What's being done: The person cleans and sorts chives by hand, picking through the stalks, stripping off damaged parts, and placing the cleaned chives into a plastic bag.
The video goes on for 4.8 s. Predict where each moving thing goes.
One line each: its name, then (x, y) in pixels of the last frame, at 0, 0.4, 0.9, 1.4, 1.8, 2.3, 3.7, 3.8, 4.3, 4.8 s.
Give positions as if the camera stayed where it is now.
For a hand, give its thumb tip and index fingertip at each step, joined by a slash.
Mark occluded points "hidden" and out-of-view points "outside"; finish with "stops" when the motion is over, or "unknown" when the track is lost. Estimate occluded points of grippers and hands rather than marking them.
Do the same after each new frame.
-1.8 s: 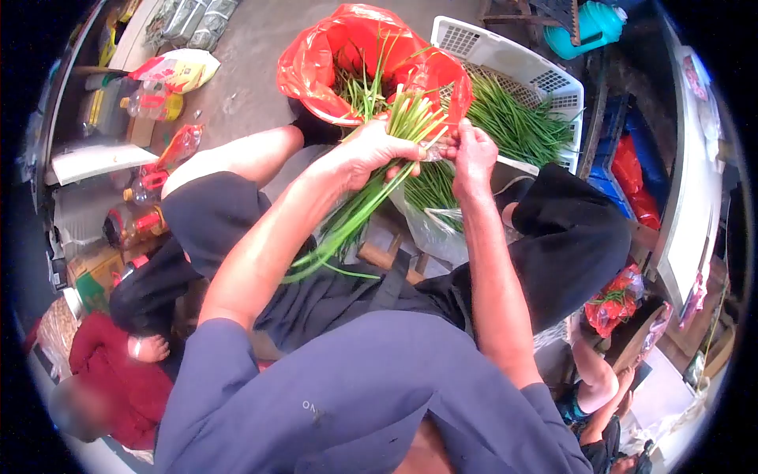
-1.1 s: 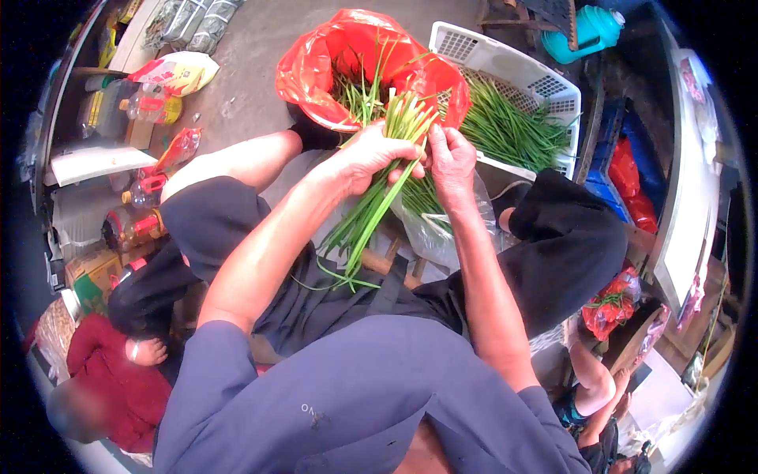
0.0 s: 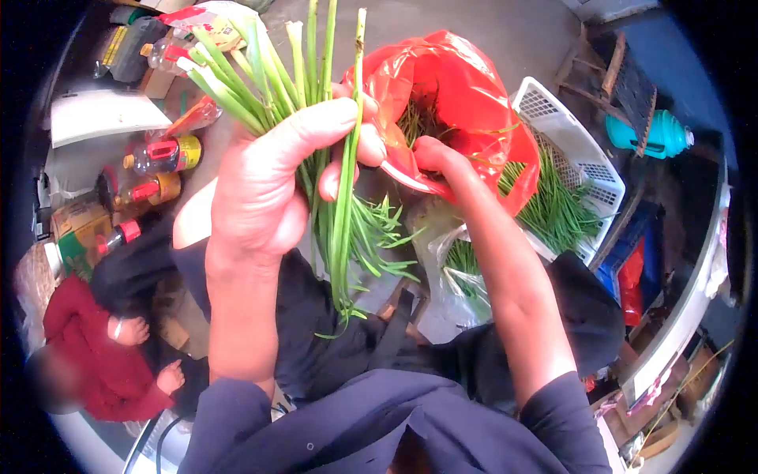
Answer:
bunch of green chives: (317, 166) (360, 224) (390, 215) (412, 187) (425, 214) (435, 274) stops
single chive stalk: hidden hidden hidden hidden hidden (461, 310) (421, 294) stops
left hand: (332, 106)/(361, 99) (381, 136)/(419, 117) (439, 91)/(469, 93) (465, 88)/(474, 95) (487, 130)/(477, 142) (490, 260)/(487, 250) (482, 273)/(484, 256) (482, 274)/(486, 258) (480, 270)/(482, 255) (481, 265)/(481, 248)
right hand: (404, 160)/(414, 160) (476, 136)/(460, 128) (465, 243)/(462, 240) (462, 214)/(467, 212) (464, 235)/(467, 228) (493, 275)/(486, 266) (499, 236)/(486, 246) (500, 240)/(487, 250) (506, 239)/(491, 252) (520, 233)/(505, 232)

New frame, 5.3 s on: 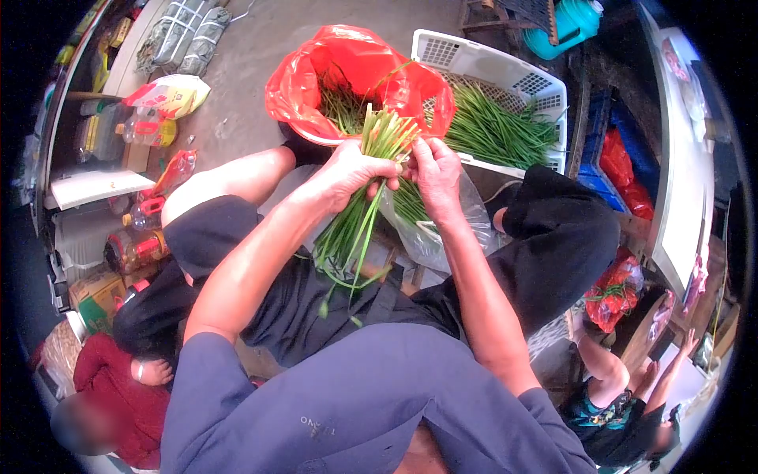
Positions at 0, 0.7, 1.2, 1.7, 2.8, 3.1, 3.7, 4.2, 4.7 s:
bunch of green chives: (364, 199) (361, 197) (360, 196) (355, 194) (351, 198) (350, 199) (359, 192) (348, 173) (326, 159)
single chive stalk: (368, 219) (368, 216) (344, 201) (341, 201) (345, 208) (342, 208) (351, 203) hidden hidden
left hand: (401, 169)/(401, 158) (395, 164)/(399, 154) (400, 163)/(402, 165) (395, 163)/(395, 164) (398, 169)/(400, 156) (400, 168)/(401, 159) (399, 155)/(398, 154) (380, 134)/(382, 136) (354, 119)/(353, 117)
right hand: (417, 139)/(412, 155) (406, 139)/(399, 156) (411, 139)/(408, 160) (439, 127)/(427, 145) (410, 145)/(410, 156) (416, 145)/(411, 155) (444, 128)/(439, 132) (406, 116)/(402, 120) (359, 116)/(363, 111)

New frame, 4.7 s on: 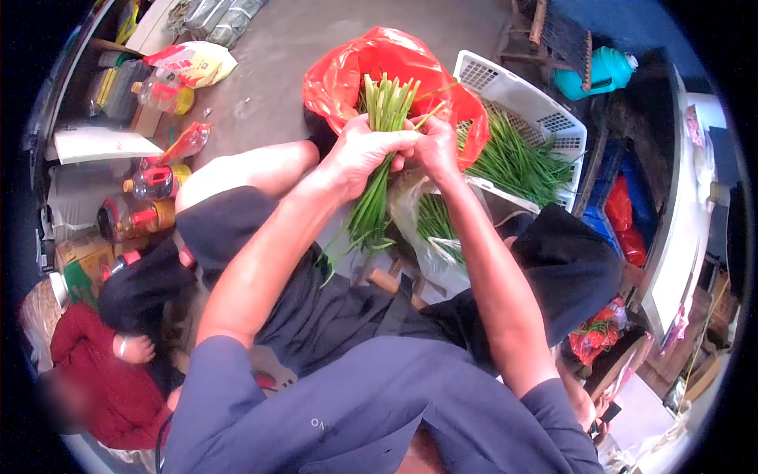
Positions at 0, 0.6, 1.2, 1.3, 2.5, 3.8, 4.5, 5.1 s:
bunch of green chives: (378, 169) (387, 168) (389, 158) (389, 156) (408, 216) (388, 190) (396, 198) (398, 197)
single chive stalk: hidden hidden hidden hidden (432, 223) (411, 197) (412, 205) (411, 206)
right hand: (402, 127)/(405, 123) (434, 204)/(438, 214) (416, 197)/(420, 183) (415, 195)/(419, 184) (471, 171)/(462, 172) (453, 103)/(449, 103) (438, 149)/(431, 156) (449, 147)/(439, 156)

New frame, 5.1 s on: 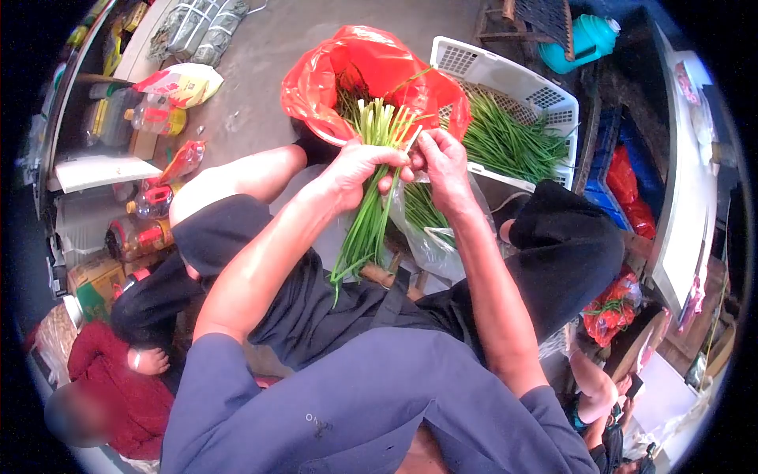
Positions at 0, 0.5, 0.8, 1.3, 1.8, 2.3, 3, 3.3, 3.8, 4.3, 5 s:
bunch of green chives: (373, 187) (361, 171) (361, 161) (356, 142) (359, 155) (373, 188) (384, 196) (382, 190) (379, 191) (369, 185) (375, 179)
single chive stalk: (388, 196) (387, 175) hidden hidden hidden hidden hidden hidden hidden hidden hidden
single chive stalk: hidden hidden hidden hidden hidden (424, 204) (421, 199) (412, 194) (400, 198) (390, 193) (395, 186)
left hand: (404, 158)/(410, 154) (386, 137)/(396, 138) (374, 121)/(383, 121) (381, 110)/(379, 116) (387, 117)/(384, 118) (410, 158)/(409, 156) (426, 177)/(425, 162) (420, 168)/(417, 153) (415, 172)/(413, 156) (404, 168)/(399, 154) (402, 152)/(401, 143)
right hand: (422, 132)/(413, 142) (410, 117)/(413, 114) (418, 189)/(427, 201) (408, 194)/(411, 174) (407, 202)/(412, 197) (435, 175)/(431, 178) (438, 154)/(427, 158) (427, 162)/(423, 164) (434, 156)/(435, 157) (456, 85)/(452, 88) (408, 124)/(403, 129)

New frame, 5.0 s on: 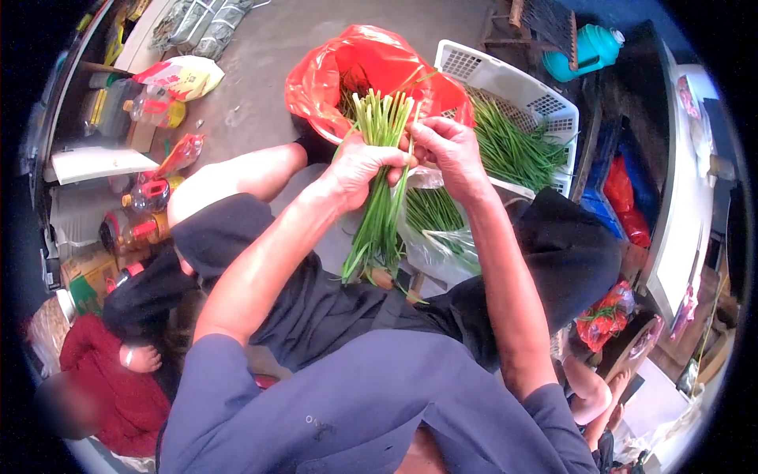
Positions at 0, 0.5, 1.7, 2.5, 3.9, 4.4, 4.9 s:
bunch of green chives: (380, 181) (381, 184) (378, 185) (378, 187) (379, 184) (367, 166) (361, 152)
single chive stalk: (400, 190) (399, 194) (393, 214) (390, 213) (386, 210) hidden hidden
left hand: (409, 156)/(408, 146) (412, 155)/(412, 147) (407, 151)/(408, 143) (409, 154)/(408, 148) (411, 148)/(414, 144) (382, 116)/(386, 115) (379, 106)/(379, 105)
right hand: (416, 127)/(410, 132) (419, 132)/(408, 138) (419, 134)/(412, 143) (434, 121)/(426, 122) (423, 121)/(417, 130) (425, 166)/(424, 176) (414, 190)/(413, 180)

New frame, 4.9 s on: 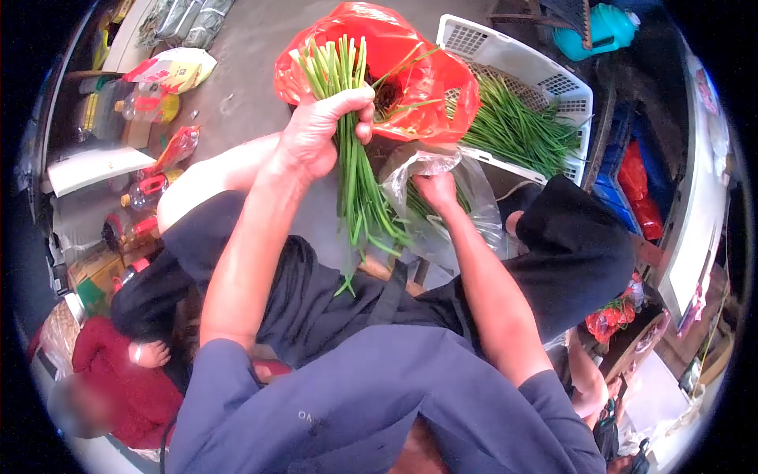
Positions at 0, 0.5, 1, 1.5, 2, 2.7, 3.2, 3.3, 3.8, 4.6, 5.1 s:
bunch of green chives: (349, 145) (339, 131) (345, 141) (352, 137) (350, 158) (386, 197) (375, 183) (372, 183) (359, 169) (371, 175) (369, 177)
single chive stalk: hidden hidden hidden hidden hidden (422, 197) (401, 188) (398, 186) (376, 181) (387, 196) (378, 195)
left hand: (367, 92)/(368, 90) (360, 90)/(356, 90) (366, 92)/(362, 91) (376, 93)/(372, 93) (378, 99)/(371, 102) (431, 176)/(437, 157) (419, 154)/(416, 140) (420, 154)/(416, 141) (390, 129)/(391, 123) (400, 133)/(408, 127) (397, 131)/(406, 134)
right hand: (417, 174)/(416, 164) (408, 173)/(411, 162) (409, 175)/(413, 162) (402, 166)/(406, 154) (424, 187)/(427, 179) (456, 135)/(440, 142) (429, 143)/(424, 145) (433, 131)/(430, 135) (407, 57)/(410, 52) (413, 112)/(403, 120) (412, 112)/(406, 121)

